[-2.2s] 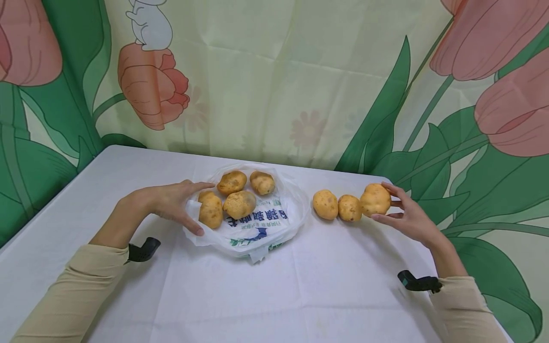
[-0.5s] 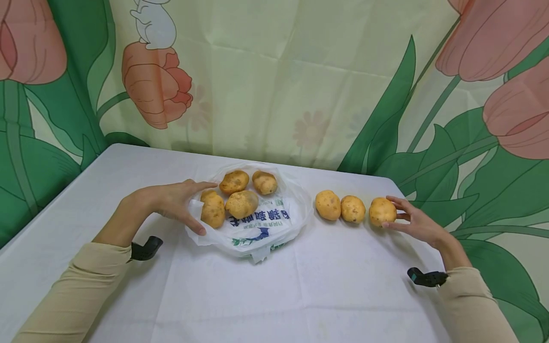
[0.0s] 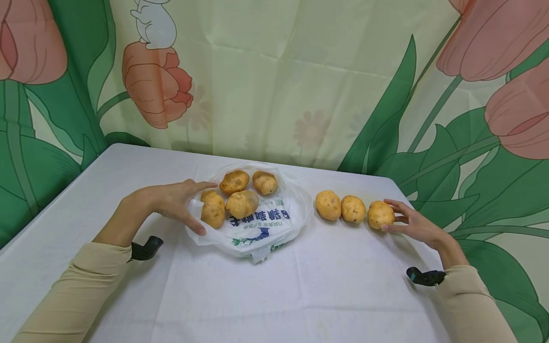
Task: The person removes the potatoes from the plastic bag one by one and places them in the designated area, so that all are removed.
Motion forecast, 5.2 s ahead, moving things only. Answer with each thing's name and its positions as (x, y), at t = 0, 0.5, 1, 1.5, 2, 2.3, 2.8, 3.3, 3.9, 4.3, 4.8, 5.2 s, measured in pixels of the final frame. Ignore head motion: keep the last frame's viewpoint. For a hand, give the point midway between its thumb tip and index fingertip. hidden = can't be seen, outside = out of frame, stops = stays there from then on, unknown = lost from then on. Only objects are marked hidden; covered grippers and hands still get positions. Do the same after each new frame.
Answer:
right hand: (388, 214) (387, 216) (387, 216) (388, 212) (382, 204) (376, 200) (365, 197) (353, 195) (344, 196) (336, 196) (327, 196) (321, 196)

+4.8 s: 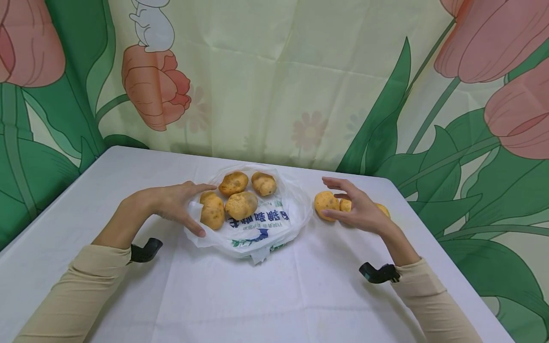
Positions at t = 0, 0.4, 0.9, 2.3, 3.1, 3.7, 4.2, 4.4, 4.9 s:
right hand: (326, 197) (320, 197) (313, 196) (287, 194) (273, 198) (262, 200) (254, 200) (251, 200) (242, 202)

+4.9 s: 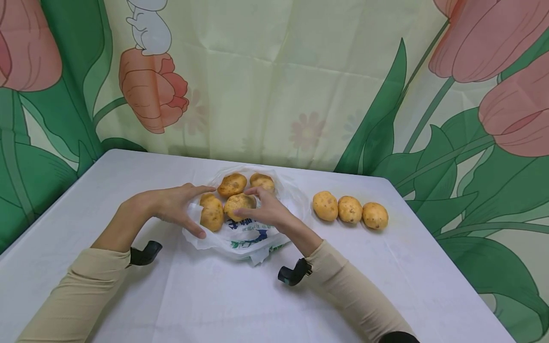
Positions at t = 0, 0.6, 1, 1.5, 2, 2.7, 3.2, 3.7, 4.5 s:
large yellow potato: (239, 207) (239, 207) (239, 206) (239, 207) (241, 207) (244, 209) (250, 211) (260, 212) (279, 216)
right hand: (241, 203) (236, 203) (236, 203) (237, 207) (238, 206) (243, 209) (251, 212) (261, 213) (281, 217)

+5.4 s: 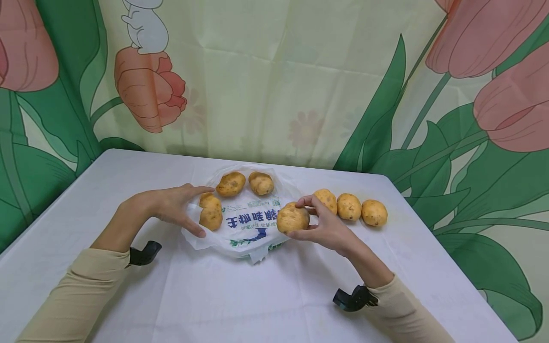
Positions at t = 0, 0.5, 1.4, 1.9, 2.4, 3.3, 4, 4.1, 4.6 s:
large yellow potato: (293, 219) (302, 224) (316, 234) (320, 235) (322, 236) (320, 238) stops
right hand: (296, 222) (305, 226) (323, 239) (326, 239) (327, 240) (327, 243) (327, 238) (326, 236) (313, 231)

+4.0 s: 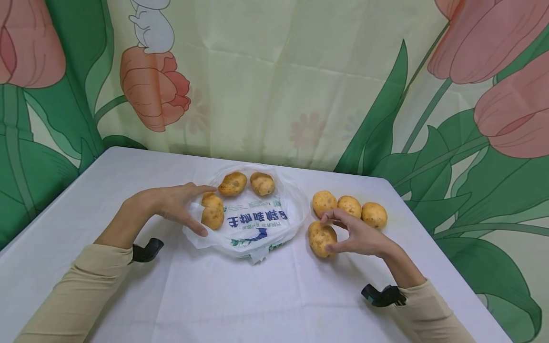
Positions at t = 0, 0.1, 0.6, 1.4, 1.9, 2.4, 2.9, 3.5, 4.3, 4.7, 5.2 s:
right hand: (328, 239) (326, 237) (314, 231) (292, 216) (280, 206) (274, 196) (269, 191) (263, 186) stops

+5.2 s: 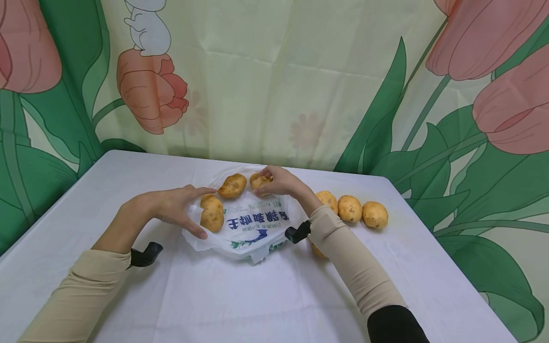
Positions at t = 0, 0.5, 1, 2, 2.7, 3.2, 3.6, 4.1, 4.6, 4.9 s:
oval potato with brown patches: (262, 184) (263, 185) (260, 185) (260, 186) (261, 187) (262, 187) (264, 187) (267, 187) (271, 190) (274, 194)
right hand: (260, 184) (262, 185) (263, 187) (263, 186) (265, 186) (267, 186) (269, 187) (273, 188) (277, 191) (280, 195)

